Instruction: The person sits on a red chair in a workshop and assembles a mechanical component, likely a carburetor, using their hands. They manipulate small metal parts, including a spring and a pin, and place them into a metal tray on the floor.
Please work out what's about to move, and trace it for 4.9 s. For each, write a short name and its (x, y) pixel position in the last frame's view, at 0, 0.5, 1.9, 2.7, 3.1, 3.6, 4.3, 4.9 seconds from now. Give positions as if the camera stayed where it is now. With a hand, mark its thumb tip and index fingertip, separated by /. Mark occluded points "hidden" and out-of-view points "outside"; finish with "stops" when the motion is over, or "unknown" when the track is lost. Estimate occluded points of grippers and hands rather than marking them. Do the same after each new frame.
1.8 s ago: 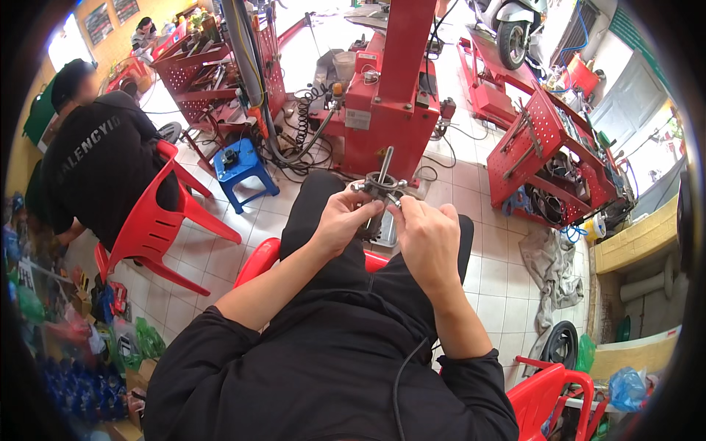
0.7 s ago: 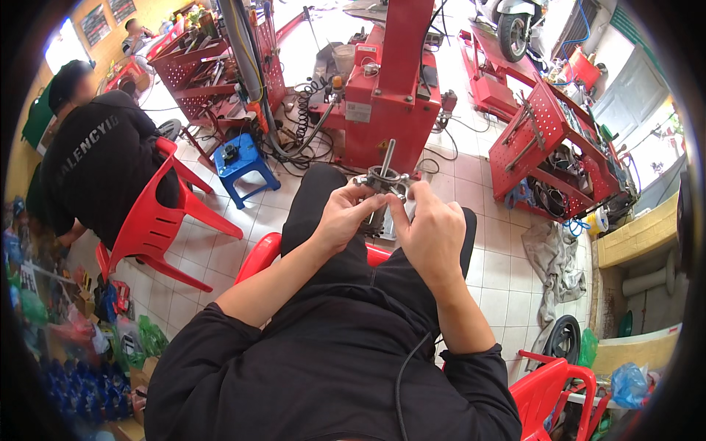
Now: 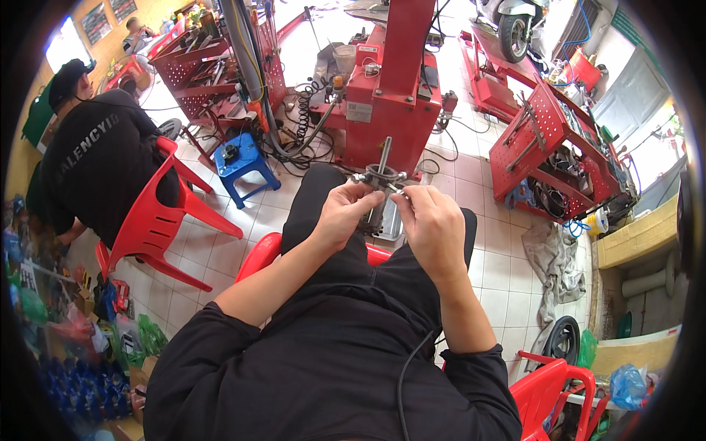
metal puller tool with bolts and threaded rod: (379, 185) (378, 186) (373, 174) (369, 186) (370, 182) (372, 184) (355, 161) (333, 139)
left hand: (380, 195)/(384, 192) (380, 195)/(383, 195) (376, 197)/(380, 181) (365, 199)/(364, 190) (365, 199)/(369, 189) (362, 207)/(371, 193) (355, 191)/(356, 171) (348, 162)/(342, 140)
right hand: (400, 198)/(410, 198) (393, 201)/(406, 197) (393, 205)/(408, 202) (392, 219)/(403, 208) (396, 217)/(397, 209) (388, 223)/(405, 206) (378, 202)/(399, 192) (359, 170)/(378, 160)

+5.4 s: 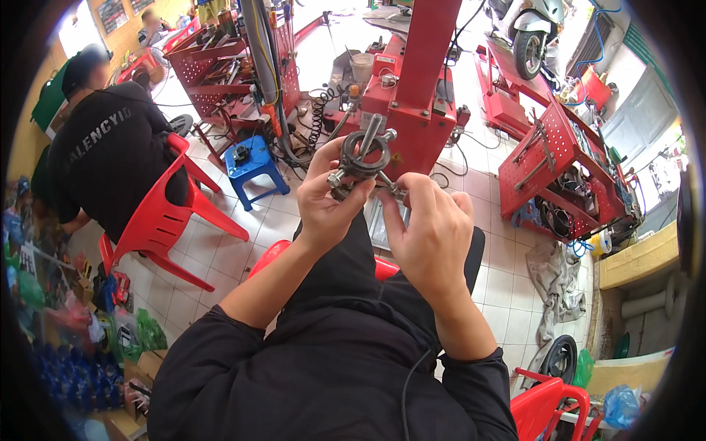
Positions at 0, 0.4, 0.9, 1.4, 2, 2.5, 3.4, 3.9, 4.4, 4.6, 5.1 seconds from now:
metal puller tool with bolts and threaded rod: (362, 160) (368, 168) (372, 172) (372, 174) stops
left hand: (371, 184)/(371, 168) (375, 192)/(375, 176) (377, 199)/(377, 179) (378, 201)/(377, 178) (380, 207)/(376, 186) (380, 209)/(375, 190) (375, 201)/(376, 175) (381, 207)/(379, 189) stops
right hand: (386, 195)/(406, 190) (390, 206)/(408, 199) (395, 217)/(411, 206) (391, 212)/(410, 203) (392, 215)/(410, 212) (390, 218)/(409, 213) (392, 216)/(412, 207) (389, 216)/(410, 208) stops

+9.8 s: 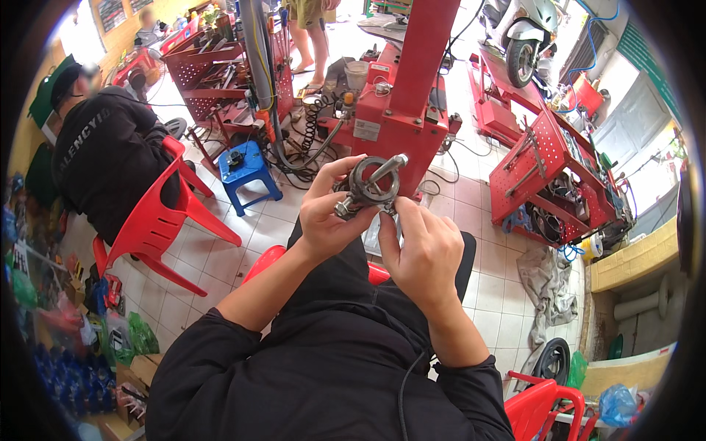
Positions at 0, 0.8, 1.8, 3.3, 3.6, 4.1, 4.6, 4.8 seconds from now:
metal puller tool with bolts and threaded rod: (371, 185) (380, 197) (386, 194) (392, 209) (393, 210) (391, 207) (388, 202) (391, 206)
left hand: (376, 213)/(374, 193) (378, 217)/(384, 205) (387, 218)/(389, 200) (398, 234)/(397, 216) stops
right hand: (388, 216)/(399, 211) (388, 223)/(397, 197) (395, 240)/(405, 215) (409, 233)/(419, 237) (413, 231)/(413, 234) (408, 232)/(419, 220) stops

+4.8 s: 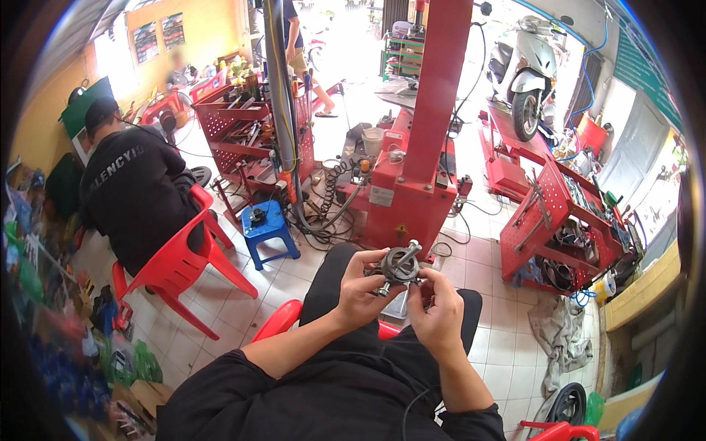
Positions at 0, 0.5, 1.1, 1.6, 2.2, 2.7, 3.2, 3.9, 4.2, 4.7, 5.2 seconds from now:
metal puller tool with bolts and threaded rod: (398, 268) (400, 266) (411, 210) (446, 242) (459, 247) (454, 244) (457, 247) (458, 250) (455, 250) (455, 248) (444, 245)
small metal pin: hidden hidden (393, 286) (393, 286) (393, 286) (393, 286) (393, 286) (393, 286) (393, 287) (394, 289) (397, 273)
left hand: (402, 290)/(399, 275) (404, 286)/(400, 273) (416, 214)/(415, 214) (401, 244)/(397, 247) (387, 276)/(386, 276) (389, 273)/(390, 274) (399, 276)/(398, 273) (401, 281)/(402, 280) (401, 269)/(400, 273) (393, 294)/(388, 291) (426, 247)/(420, 254)
right hand: (412, 287)/(420, 276) (415, 278)/(419, 271) (400, 229)/(404, 216) (438, 240)/(440, 241) (447, 247)/(449, 253) (442, 242)/(445, 247) (443, 246)/(445, 250) (443, 249)/(445, 254) (441, 249)/(444, 255) (442, 249)/(444, 254) (438, 243)/(438, 247)

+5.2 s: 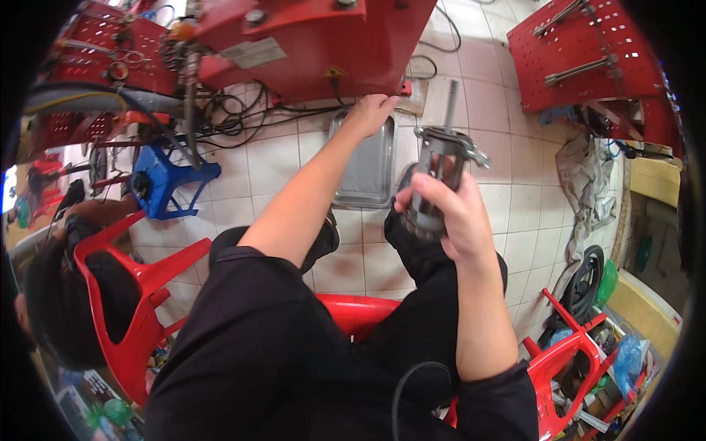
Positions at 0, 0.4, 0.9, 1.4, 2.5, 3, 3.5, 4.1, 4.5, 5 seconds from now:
metal puller tool with bolts and threaded rod: (439, 176) (387, 255) (382, 268) (382, 244) (380, 258) (377, 249) (394, 251) (387, 247) stops
small metal pin: (351, 174) (319, 245) (354, 261) (327, 237) (329, 247) (330, 248) (315, 234) (331, 244) stops
left hand: (396, 100)/(386, 111) (312, 219)/(325, 234) (343, 242)/(350, 248) (323, 234)/(325, 224) (318, 228)/(327, 226) (322, 229)/(328, 219) (311, 225)/(317, 215) (319, 236)/(327, 215) stops
right hand: (420, 182)/(422, 173) (376, 256)/(365, 227) (374, 260)/(370, 242) (363, 253)/(361, 227) (347, 256)/(351, 238) (349, 244)/(355, 233) (363, 245)/(372, 232) (350, 252)/(362, 231) (350, 249)/(363, 227) (349, 250)/(360, 237)

